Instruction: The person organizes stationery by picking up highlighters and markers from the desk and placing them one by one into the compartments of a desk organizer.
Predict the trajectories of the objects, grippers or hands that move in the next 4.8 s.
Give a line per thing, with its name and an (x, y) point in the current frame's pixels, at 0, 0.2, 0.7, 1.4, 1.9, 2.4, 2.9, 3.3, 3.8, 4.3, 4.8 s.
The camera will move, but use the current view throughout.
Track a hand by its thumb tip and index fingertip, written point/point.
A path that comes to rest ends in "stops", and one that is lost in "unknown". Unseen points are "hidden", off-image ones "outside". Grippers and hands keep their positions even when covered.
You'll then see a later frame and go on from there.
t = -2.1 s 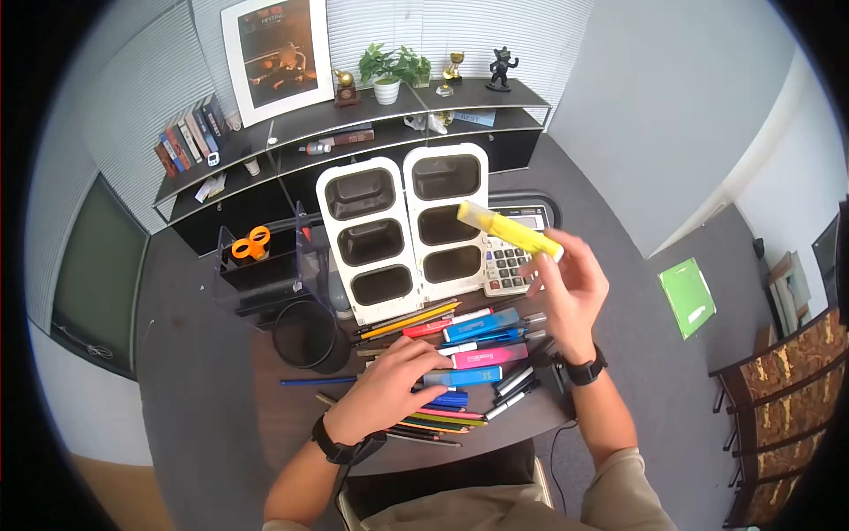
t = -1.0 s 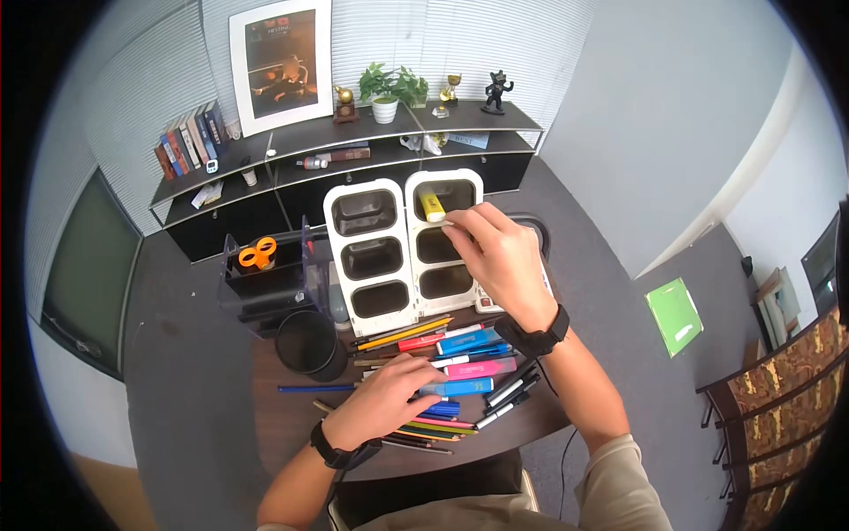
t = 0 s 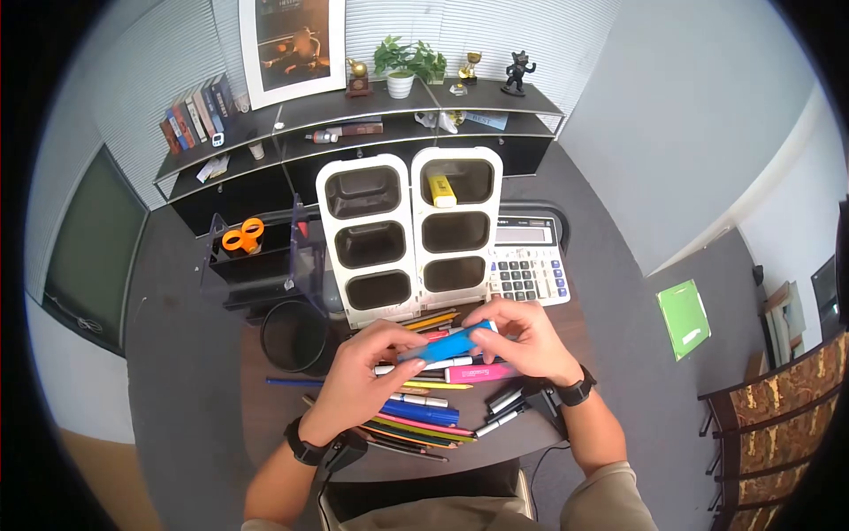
blue highlighter: (448, 345) (454, 339) (496, 286) (515, 238) (482, 203) (462, 186) stops
pink highlighter: (480, 373) (480, 373) (480, 373) (480, 373) (480, 373) (480, 373) (478, 377) (480, 352) (446, 354) (508, 246) (468, 195)
left hand: (417, 364)/(424, 344) (416, 359)/(422, 338) (413, 352)/(417, 327) (419, 363)/(427, 351) (422, 366)/(428, 355) (422, 366)/(428, 349) (414, 359)/(420, 345) (436, 382)/(444, 348) (433, 374)/(437, 336) (420, 362)/(426, 337) (426, 367)/(431, 351)
right hand: (475, 339)/(463, 325) (474, 338)/(467, 314) (528, 297)/(520, 272) (539, 288)/(539, 245) (492, 239)/(492, 199) (481, 297)/(469, 277) (471, 389)/(461, 363) (480, 378)/(468, 339) (482, 343)/(464, 328) (543, 286)/(539, 257) (491, 222)/(494, 194)

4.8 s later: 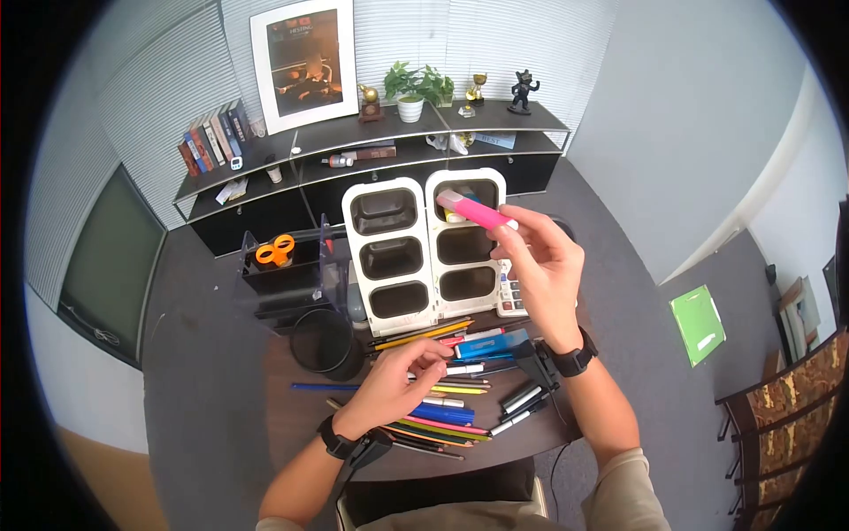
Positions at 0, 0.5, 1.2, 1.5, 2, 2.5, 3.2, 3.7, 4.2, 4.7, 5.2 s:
pink highlighter: (476, 211) (459, 207) (443, 203) stops
blue highlighter: (491, 344) (491, 344) (491, 344) (491, 344) (480, 355) (466, 347) (494, 208) (473, 203) (467, 195) stops
red and white marker: (466, 337) (466, 337) (466, 337) (466, 337) (466, 337) (466, 337) (466, 337) (466, 337) (466, 337) (452, 350) (459, 342)
left hand: (443, 368)/(448, 354) (443, 370)/(449, 357) (448, 374)/(452, 359) (443, 369)/(448, 353) (438, 368)/(442, 345) (452, 378)/(451, 340) (431, 355)/(430, 329) (429, 355)/(428, 334) (426, 357)/(431, 336) (424, 363)/(431, 332) (438, 364)/(443, 338)
right hand: (496, 233)/(498, 209) (474, 233)/(475, 204) (456, 255)/(447, 233) (473, 301)/(462, 280) (500, 362)/(484, 339) (471, 356)/(468, 307) (510, 230)/(516, 206) (486, 227)/(479, 208) (485, 276)/(481, 267) (481, 361)/(469, 343) (487, 339)/(482, 318)

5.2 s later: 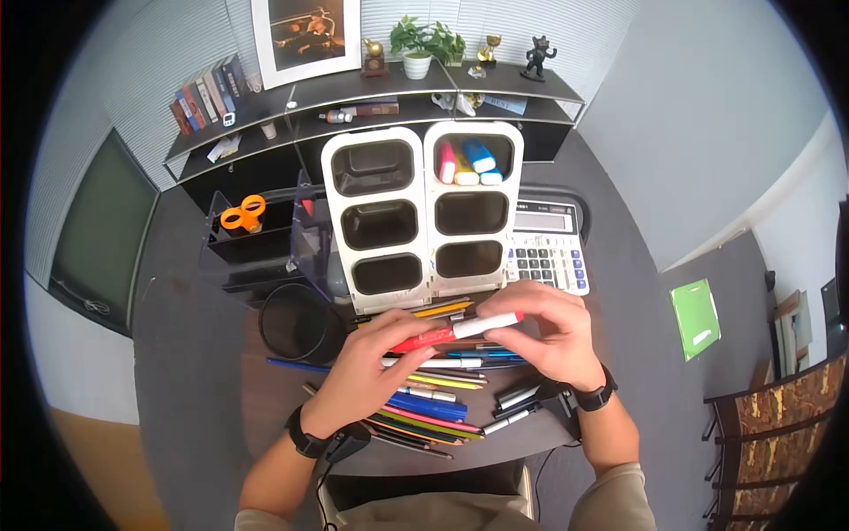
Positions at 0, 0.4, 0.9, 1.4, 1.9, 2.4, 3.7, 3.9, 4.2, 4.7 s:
red and white marker: (455, 331) (476, 315) (502, 249) (448, 225) stops
white marker with blue end: (435, 362) (435, 362) (435, 362) (435, 362) (436, 363) (442, 347) (527, 245) (509, 240) (496, 227) (481, 234)
left hand: (428, 355)/(436, 324) (426, 348)/(430, 315) (418, 349)/(424, 323) (417, 355)/(421, 323) (427, 375)/(429, 354) (427, 361)/(427, 344) (454, 433)/(461, 406) (450, 428)/(460, 404) (446, 424)/(454, 399) (447, 426)/(453, 403)
right hand: (489, 332)/(485, 307) (532, 317)/(531, 295) (526, 287)/(532, 258) (499, 298)/(492, 264) (469, 371)/(453, 350) (472, 355)/(458, 331) (564, 281)/(566, 249) (531, 294)/(540, 243) (499, 310)/(519, 231) (486, 325)/(494, 245)

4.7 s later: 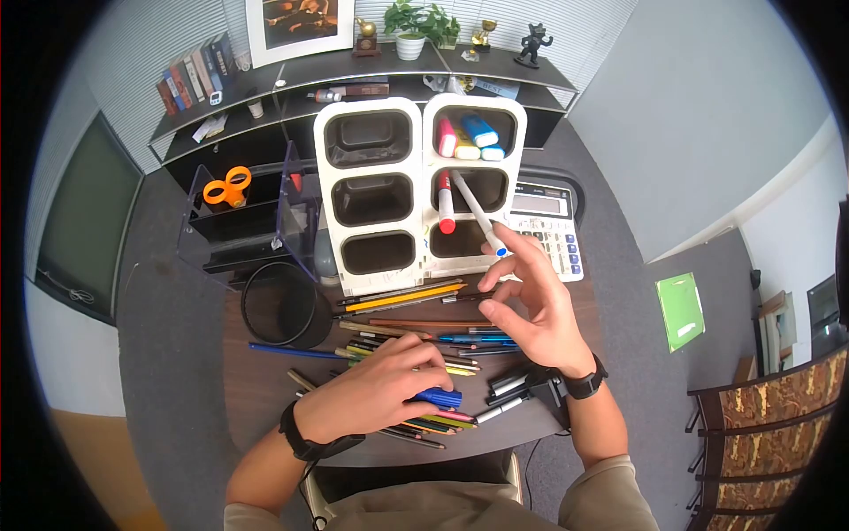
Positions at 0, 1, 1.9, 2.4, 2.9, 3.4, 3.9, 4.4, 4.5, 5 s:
white marker with blue end: (479, 212) (456, 209) stops
dark blue marker: (430, 396) (430, 397) (490, 326) (569, 281) (530, 217) (503, 216) (469, 199) stops
left hand: (440, 414)/(446, 390) (435, 413)/(438, 390) (442, 373)/(430, 313) (404, 470)/(413, 449) (420, 437)/(428, 404) (423, 392)/(421, 372) (416, 396)/(416, 381) (409, 389)/(412, 377) (408, 392)/(410, 379) (413, 395)/(411, 382)
right hand: (482, 308)/(494, 224) (487, 302)/(477, 255) (520, 324)/(515, 292) (615, 263)/(598, 247) (547, 251)/(559, 218) (517, 262)/(527, 216) (507, 271)/(500, 249) (462, 339)/(455, 334) (459, 353)/(448, 347) (457, 360)/(448, 350)

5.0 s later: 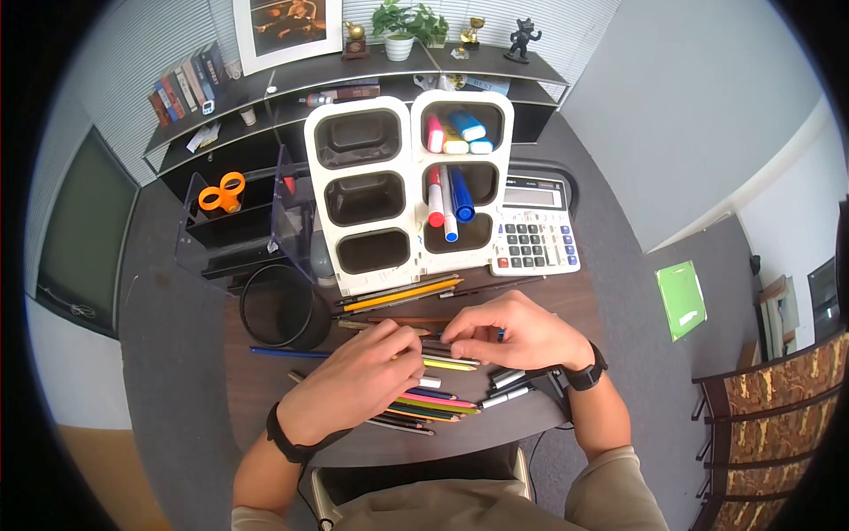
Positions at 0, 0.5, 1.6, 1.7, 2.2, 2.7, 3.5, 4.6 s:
white marker with green tip: (424, 382) (424, 382) (541, 236) (550, 217) (473, 191) stops
black marker: (518, 364) (518, 364) (518, 364) (518, 364) (518, 364) (518, 364) (483, 359) (482, 362)
black and white marker: (511, 380) (511, 380) (511, 380) (511, 380) (511, 380) (511, 380) (485, 370) (471, 380)
black and white marker: (509, 396) (509, 396) (509, 396) (509, 396) (509, 396) (509, 396) (475, 384) (458, 395)
left hand: (414, 389)/(412, 376) (416, 392)/(420, 377) (424, 353)/(421, 340) (425, 354)/(420, 346) (425, 362)/(420, 353) (422, 357)/(421, 344) (418, 356)/(413, 345) (428, 374)/(423, 353)
right hand: (456, 352)/(447, 342) (456, 354)/(447, 344) (601, 245)/(595, 233) (592, 243)/(595, 224) (518, 262)/(521, 214) (506, 278)/(496, 250) (495, 388)/(492, 366) (519, 374)/(516, 361)

